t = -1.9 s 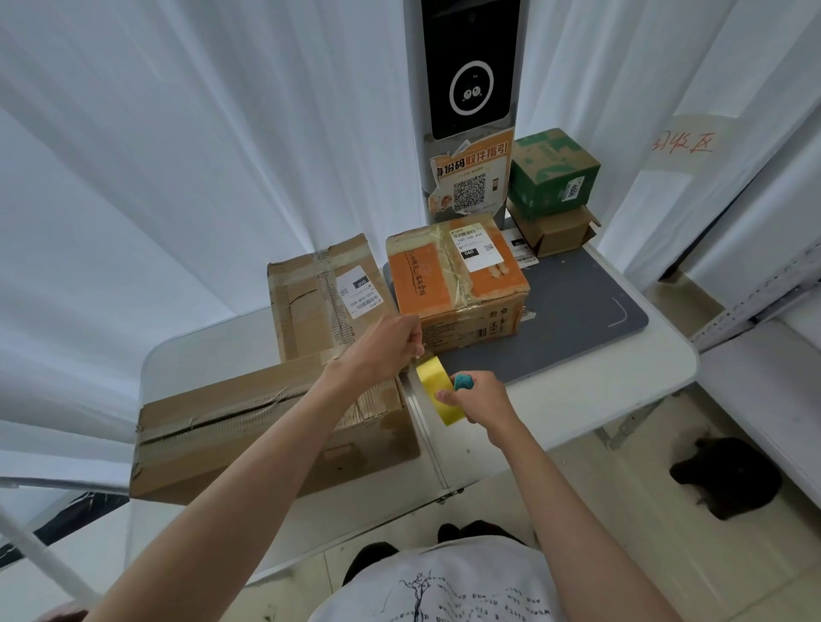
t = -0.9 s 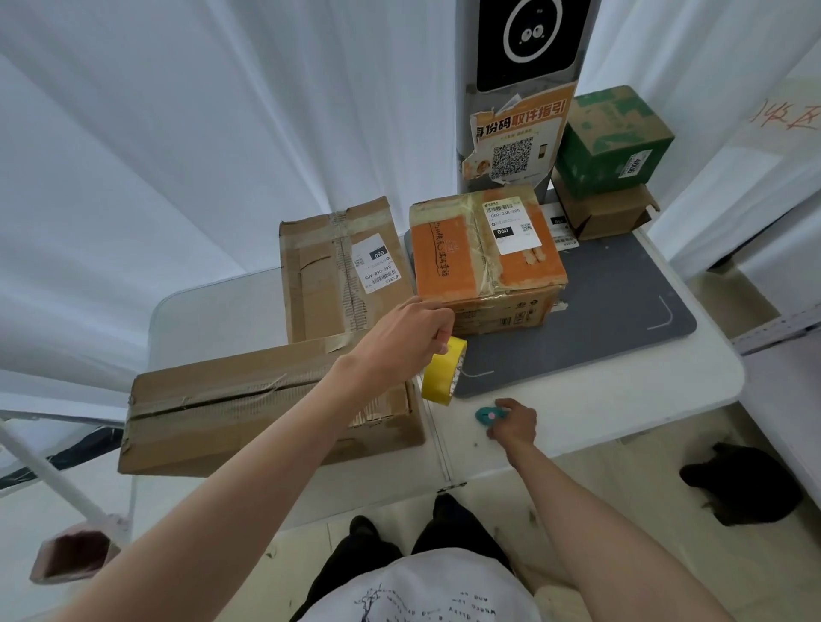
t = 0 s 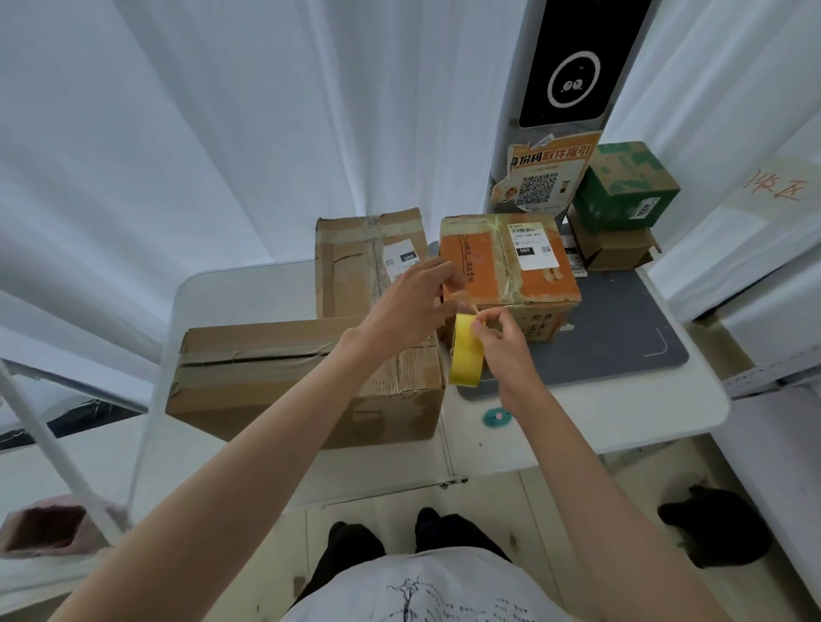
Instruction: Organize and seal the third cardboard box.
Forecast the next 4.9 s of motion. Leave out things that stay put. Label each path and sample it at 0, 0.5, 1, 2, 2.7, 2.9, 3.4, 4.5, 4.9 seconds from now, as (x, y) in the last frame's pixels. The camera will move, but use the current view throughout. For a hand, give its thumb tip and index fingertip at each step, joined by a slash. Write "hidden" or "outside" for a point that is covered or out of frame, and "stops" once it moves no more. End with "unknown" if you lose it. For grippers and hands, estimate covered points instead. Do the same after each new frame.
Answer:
yellow tape roll: (467, 349) (464, 334) (445, 292) (449, 295) (407, 290) (402, 291) (390, 299) (410, 357) (418, 434)
long flat brown cardboard box: (301, 382) (307, 379) (309, 378) (324, 380) (322, 388) stops
left hand: (463, 301)/(462, 285) (436, 325)/(406, 322) (409, 310)/(406, 303) (201, 313)/(221, 322) (387, 248)/(402, 245) (385, 272)/(399, 256) (379, 273)/(382, 274) (385, 248)/(391, 247) (390, 289)/(395, 287)
right hand: (478, 317)/(477, 321) (453, 314)/(475, 320) (427, 289)/(443, 293) (436, 291)/(451, 291) (407, 300)/(405, 294) (400, 300)/(396, 294) (388, 306)/(383, 296) (399, 333)/(391, 333) (409, 394)/(402, 414)

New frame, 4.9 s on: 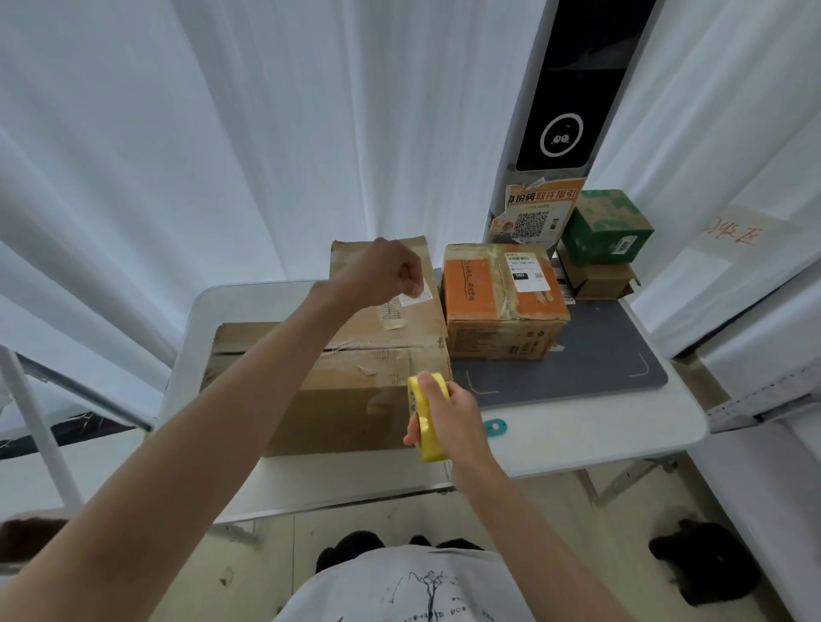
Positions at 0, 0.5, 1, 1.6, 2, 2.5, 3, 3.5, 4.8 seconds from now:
yellow tape roll: (430, 415) (414, 443) (416, 446) (415, 445) (414, 444) (415, 435) (417, 384) (359, 341) (344, 378)
long flat brown cardboard box: (337, 387) (337, 387) (337, 387) (337, 387) (337, 387) (327, 390) (318, 390) (337, 444) (359, 489)
left hand: (409, 290)/(413, 288) (402, 325)/(409, 326) (406, 329)/(412, 330) (409, 339)/(396, 306) (425, 363)/(437, 319) (416, 391)/(432, 323) (402, 341)/(394, 280) (329, 327)/(312, 306) (276, 390)/(288, 394)
right hand: (424, 377)/(416, 396) (406, 411)/(399, 421) (410, 412)/(404, 421) (407, 417)/(403, 425) (406, 423)/(400, 429) (402, 415)/(401, 422) (408, 358)/(414, 369) (343, 364)/(363, 323) (359, 380)/(359, 361)

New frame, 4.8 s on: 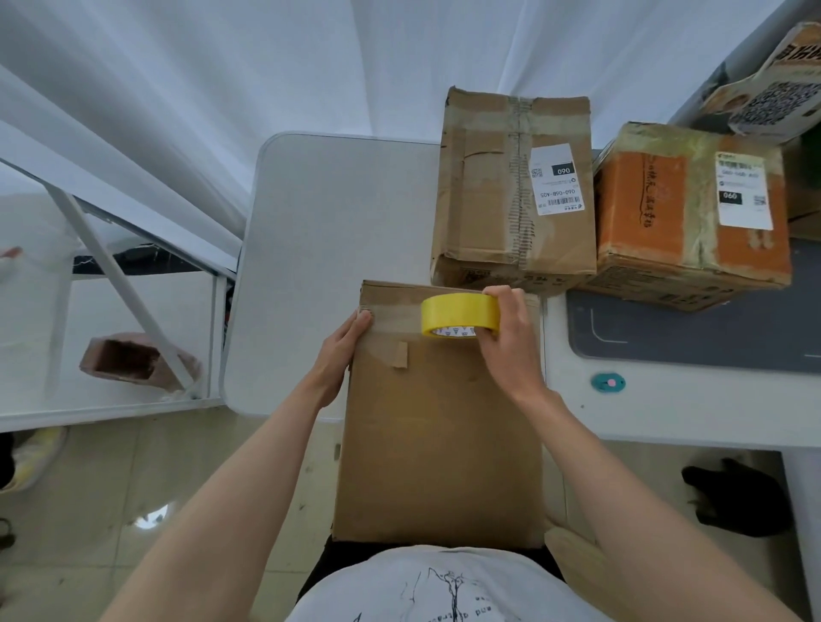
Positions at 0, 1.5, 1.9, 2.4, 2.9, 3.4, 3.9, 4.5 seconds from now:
yellow tape roll: (459, 315) (449, 316) (506, 320) (499, 319) (502, 322) (497, 320) (543, 326) (543, 325)
long flat brown cardboard box: (443, 413) (443, 417) (448, 416) (452, 416) (452, 416) (455, 415) stops
left hand: (374, 313)/(382, 312) (429, 358)/(399, 305) (434, 360)/(412, 306) (454, 363)/(433, 310) (482, 369)/(446, 309) (488, 376)/(459, 314) (493, 377)/(465, 313) (522, 369)/(470, 310)
right hand: (479, 322)/(482, 297) (473, 324)/(475, 303) (527, 325)/(533, 305) (513, 330)/(531, 313) (524, 327)/(528, 311) (523, 330)/(522, 314) (565, 345)/(567, 321) (559, 325)/(554, 328)

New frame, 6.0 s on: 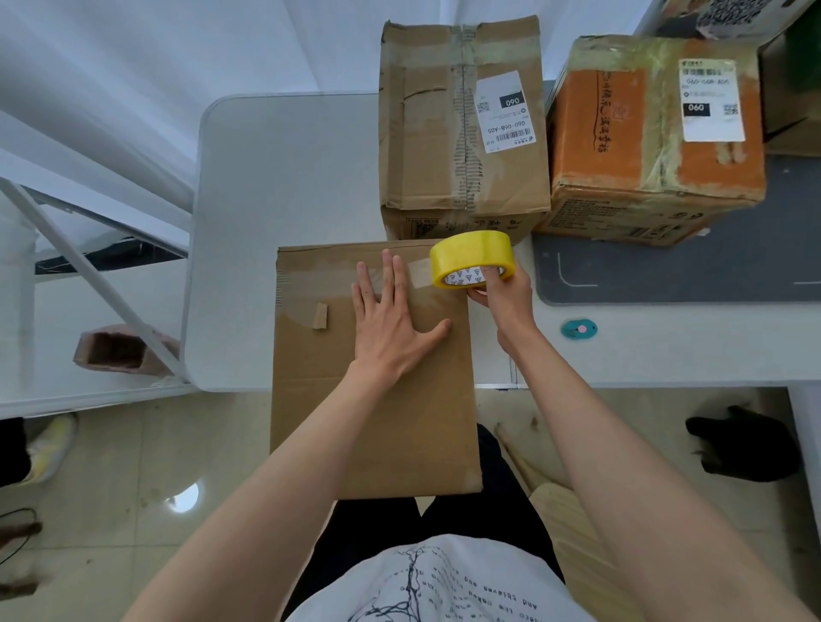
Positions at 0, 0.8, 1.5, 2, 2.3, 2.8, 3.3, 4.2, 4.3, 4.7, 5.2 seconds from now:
yellow tape roll: (472, 260) (489, 261) (475, 259) (498, 271) (496, 275) (495, 276) (487, 278) (493, 220) (487, 194) (407, 160) (365, 177)
long flat brown cardboard box: (375, 368) (374, 367) (373, 367) (375, 366) (375, 365) (372, 366) (360, 364) (390, 365) (412, 360) (427, 359) (374, 368)
left hand: (450, 320)/(394, 256) (477, 321)/(406, 254) (474, 312)/(420, 257) (475, 307)/(421, 259) (482, 308)/(424, 258) (472, 311)/(422, 255) (463, 313)/(417, 254) (454, 260)/(405, 202) (452, 235)/(403, 186) (414, 215)/(401, 183) (387, 245)/(351, 202)
right hand: (485, 258)/(485, 252) (489, 268)/(489, 259) (470, 269)/(473, 263) (488, 282)/(481, 280) (477, 285)/(475, 282) (472, 288)/(469, 284) (457, 289)/(456, 286) (470, 229)/(469, 222) (469, 199)/(477, 198) (418, 166)/(446, 174) (388, 171)/(404, 191)

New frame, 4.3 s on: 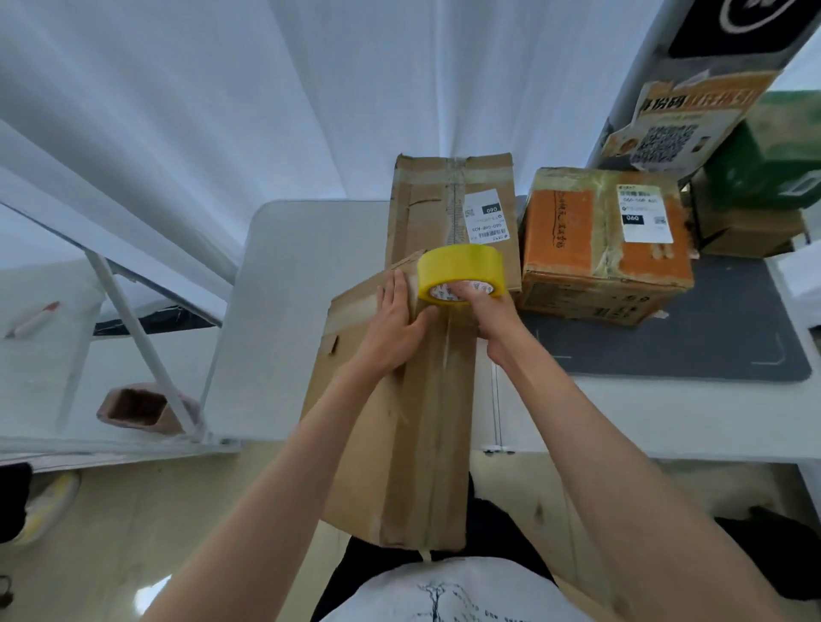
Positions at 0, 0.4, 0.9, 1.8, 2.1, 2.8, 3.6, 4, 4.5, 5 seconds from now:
yellow tape roll: (460, 274) (401, 249) (369, 258) (397, 258) (391, 257) (384, 252) (415, 256) (423, 258) (414, 257) (432, 260)
long flat brown cardboard box: (398, 404) (410, 404) (365, 408) (361, 397) (359, 398) (360, 397) (362, 399) (362, 397) stops
left hand: (433, 303)/(398, 267) (403, 286)/(396, 264) (380, 306)/(358, 276) (385, 300)/(345, 240) (390, 304)/(357, 244) (398, 298)/(369, 249) (408, 305)/(354, 243) (407, 304)/(357, 241) (434, 324)/(384, 255) (424, 321)/(378, 252)
right hand: (445, 276)/(456, 278) (408, 252)/(431, 259) (385, 255)/(397, 270) (415, 266)/(420, 248) (409, 260)/(421, 243) (386, 266)/(411, 238) (430, 267)/(434, 240) (430, 268)/(434, 239) (411, 269)/(421, 250) (441, 273)/(448, 244)

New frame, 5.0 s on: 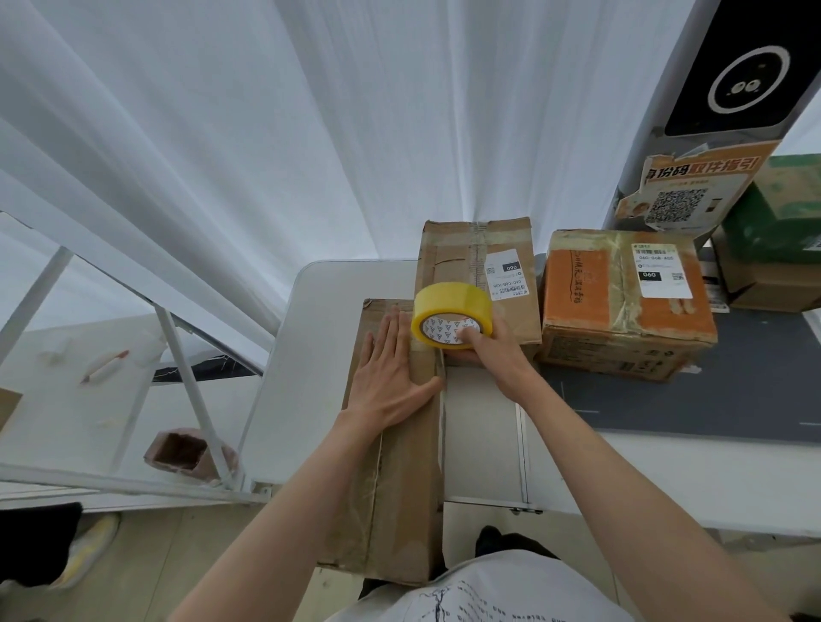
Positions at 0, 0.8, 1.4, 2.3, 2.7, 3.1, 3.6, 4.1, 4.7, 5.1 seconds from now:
yellow tape roll: (452, 315) (482, 351) (416, 343) (400, 365) (403, 363) (428, 365) (435, 368) (410, 376) (401, 382) (456, 375)
long flat brown cardboard box: (390, 440) (391, 441) (346, 439) (423, 459) (426, 459) (426, 460) (426, 459) (420, 465) stops
left hand: (443, 372)/(402, 308) (441, 368)/(388, 313) (360, 360)/(329, 314) (399, 404)/(377, 359) (404, 405)/(384, 356) (404, 404)/(382, 353) (407, 403)/(403, 360) (401, 420)/(374, 376) (407, 427)/(371, 379) (409, 427)/(374, 377)
right hand: (460, 327)/(466, 301) (479, 357)/(486, 345) (411, 350)/(411, 344) (406, 375)/(427, 368) (420, 374)/(431, 363) (444, 372)/(448, 355) (447, 378)/(457, 365) (421, 381)/(437, 373) (422, 387)/(427, 380) (473, 371)/(486, 368)

